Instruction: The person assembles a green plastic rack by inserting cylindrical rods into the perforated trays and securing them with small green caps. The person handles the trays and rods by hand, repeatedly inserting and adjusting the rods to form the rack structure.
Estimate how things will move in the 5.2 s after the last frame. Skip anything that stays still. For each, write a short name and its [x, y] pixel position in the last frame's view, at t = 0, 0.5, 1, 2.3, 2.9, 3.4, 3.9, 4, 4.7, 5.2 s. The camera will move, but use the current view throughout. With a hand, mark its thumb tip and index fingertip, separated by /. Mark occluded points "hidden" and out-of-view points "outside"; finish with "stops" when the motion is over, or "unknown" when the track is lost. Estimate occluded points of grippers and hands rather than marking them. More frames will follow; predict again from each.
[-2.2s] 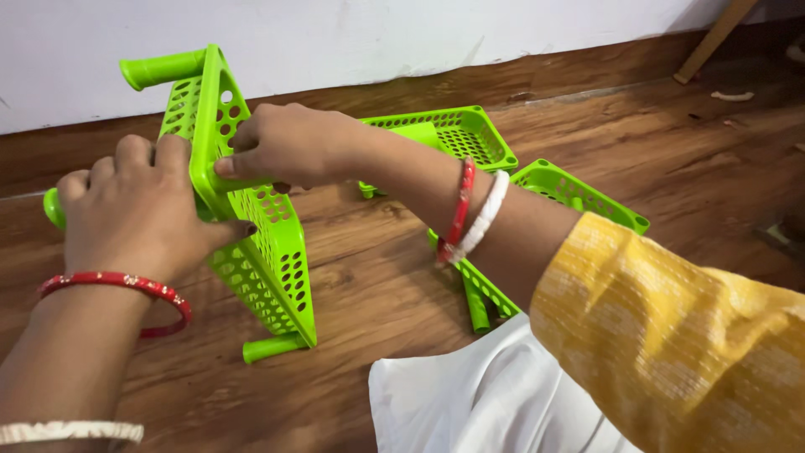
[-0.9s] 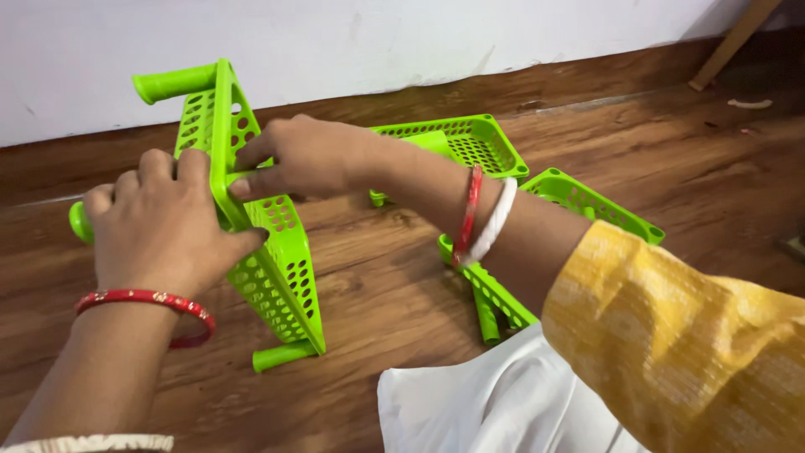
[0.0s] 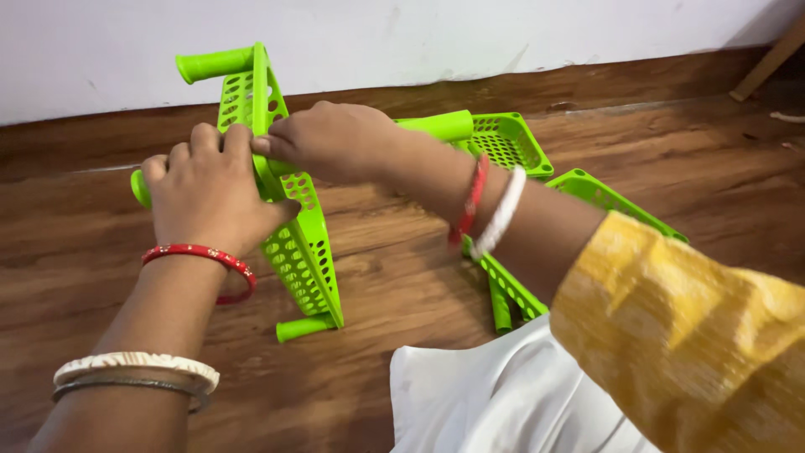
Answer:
left hand: [291, 212]/[242, 148] [288, 214]/[239, 145] [293, 216]/[242, 140] [291, 213]/[232, 132] [304, 212]/[246, 132] [299, 212]/[239, 131] stops
right hand: [259, 148]/[290, 151] [260, 139]/[294, 159] [294, 172]/[303, 137] [293, 177]/[289, 121] [302, 154]/[310, 150] [305, 161]/[309, 136] [303, 174]/[303, 131] [303, 170]/[304, 130] [310, 169]/[301, 123] [289, 134]/[311, 144]

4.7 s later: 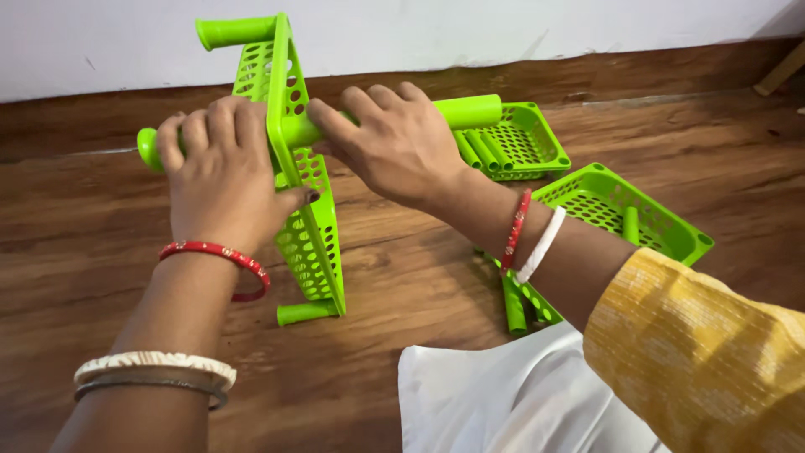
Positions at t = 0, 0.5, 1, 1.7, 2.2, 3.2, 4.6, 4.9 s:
green perforated tray with short legs: [292, 174] [289, 178] [285, 175] [288, 179] [309, 150] [309, 150] [309, 150] [296, 138]
long green plastic rod: [390, 121] [386, 124] [389, 117] [378, 119] [403, 80] [403, 80] [403, 80] [343, 76]
long green plastic rod: [513, 302] [513, 302] [513, 302] [513, 302] [513, 302] [518, 288] [485, 81] [435, 8]
left hand: [305, 195]/[253, 111] [302, 197]/[247, 108] [304, 197]/[246, 110] [324, 198]/[248, 70] [400, 144]/[392, 113] [498, 268]/[488, 257] [431, 135]/[429, 110] [342, 123]/[326, 54]
right hand: [320, 155]/[313, 106] [300, 118]/[322, 130] [320, 138]/[321, 110] [322, 164]/[301, 82] [403, 170]/[401, 122] [509, 271]/[492, 264] [474, 112]/[467, 104] [412, 55]/[428, 59]

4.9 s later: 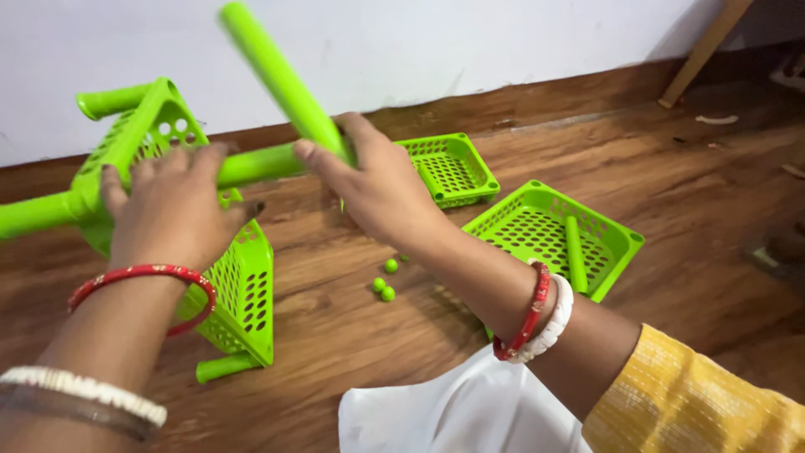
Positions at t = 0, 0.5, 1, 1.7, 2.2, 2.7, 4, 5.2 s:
green perforated tray with short legs: [195, 233] [148, 221] [202, 248] [208, 251] [211, 267] [209, 267] [207, 267] [201, 265]
long green plastic rod: [239, 169] [276, 234] [298, 391] stops
long green plastic rod: [306, 116] [176, 104] [210, 119] [184, 271] [253, 274] [241, 305] [245, 318] [243, 320]
left hand: [253, 201]/[230, 140] [251, 261]/[257, 222] [171, 257]/[186, 238] [81, 204]/[112, 223] [86, 295]/[65, 307] [131, 299]/[131, 289] [157, 337]/[150, 286] [144, 335]/[141, 282]
right hand: [298, 149]/[322, 143] [189, 163]/[244, 130] [171, 180]/[193, 162] [196, 329]/[213, 266] [275, 308]/[284, 298] [268, 342]/[268, 308] [268, 337]/[259, 299] [267, 342]/[258, 304]

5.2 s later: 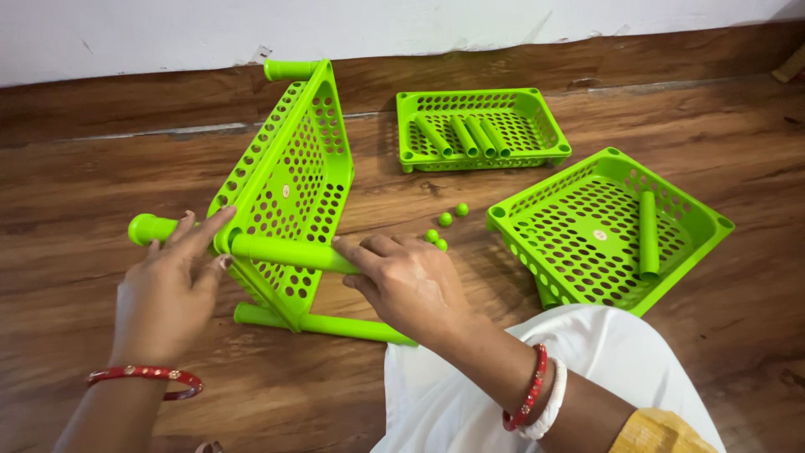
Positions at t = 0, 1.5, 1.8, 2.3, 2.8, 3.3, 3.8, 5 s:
long green plastic rod: [327, 258] [327, 245] [331, 254] [327, 252] [328, 249] [324, 252] [329, 249] [352, 221]
left hand: [229, 259]/[228, 208] [235, 263]/[224, 220] [229, 270]/[222, 224] [228, 268]/[226, 225] [230, 267]/[227, 226] [230, 269]/[226, 223] [227, 268]/[220, 220] [250, 263]/[233, 234]
right hand: [348, 282]/[341, 243] [378, 276]/[369, 233] [379, 284]/[364, 236] [378, 281]/[357, 233] [383, 276]/[359, 231] [366, 281]/[350, 238] [363, 273]/[369, 224] [326, 255]/[332, 191]

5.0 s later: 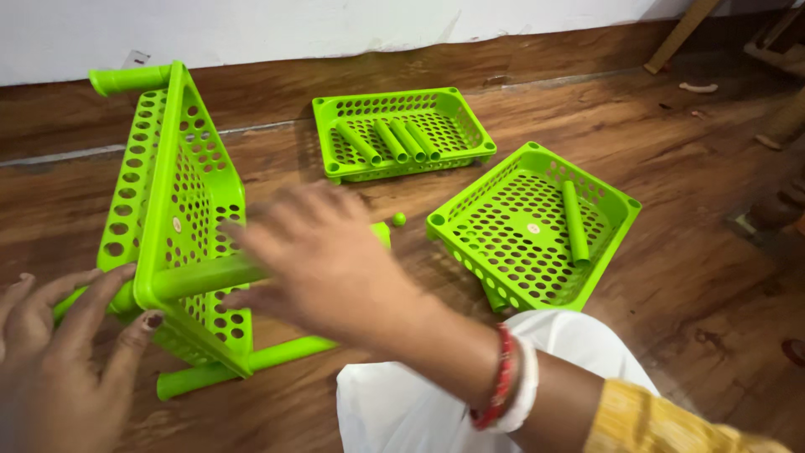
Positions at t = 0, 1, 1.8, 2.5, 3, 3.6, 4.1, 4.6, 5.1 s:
long green plastic rod: [270, 262] [281, 265] [293, 268] [288, 262] [278, 262] [280, 257] [288, 265] [286, 251] [284, 261]
left hand: [149, 322]/[120, 290] [153, 323]/[128, 289] [163, 327]/[135, 284] [164, 321]/[134, 283] [165, 314]/[133, 281] [158, 313]/[129, 282] [162, 321]/[132, 283] [178, 321]/[134, 253] [196, 323]/[134, 260]
right hand: [242, 306]/[239, 229] [225, 295]/[197, 271] [226, 296]/[251, 274] [207, 299]/[224, 269] [194, 304]/[207, 258] [177, 317]/[215, 254] [239, 331]/[264, 303] [224, 297]/[242, 246] [193, 273]/[253, 300]

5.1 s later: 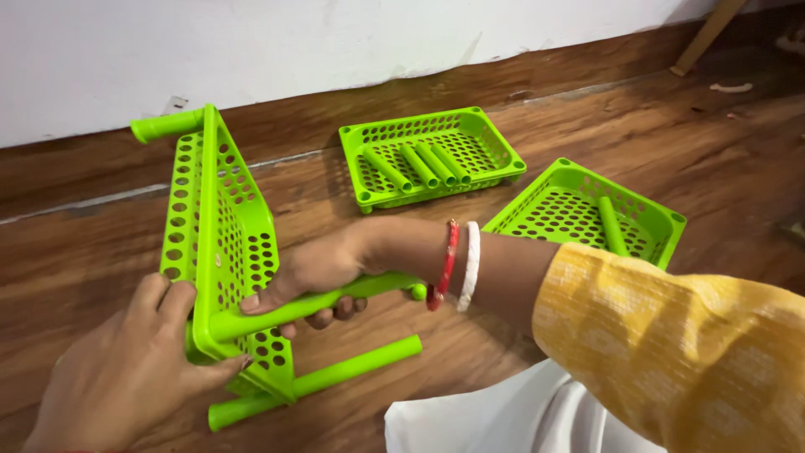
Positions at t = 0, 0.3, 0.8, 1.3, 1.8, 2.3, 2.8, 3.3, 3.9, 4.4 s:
long green plastic rod: [321, 298] [313, 286] [313, 289] [317, 285] [311, 281] [327, 289] [320, 284] [323, 298] [323, 286] [327, 286]
left hand: [237, 362]/[178, 300] [228, 359]/[175, 291] [223, 361]/[169, 297] [223, 358]/[172, 281] [222, 351]/[179, 272] [228, 362]/[181, 288] [228, 365]/[182, 278] [231, 369]/[183, 278] [230, 363]/[178, 278] [234, 358]/[186, 269]
right hand: [236, 315]/[291, 338] [275, 335]/[249, 274] [253, 292]/[276, 310] [308, 309]/[263, 273] [249, 268]/[305, 306] [322, 290]/[317, 274] [295, 337]/[295, 277] [247, 327]/[292, 327] [259, 313]/[281, 294] [266, 327]/[282, 286]

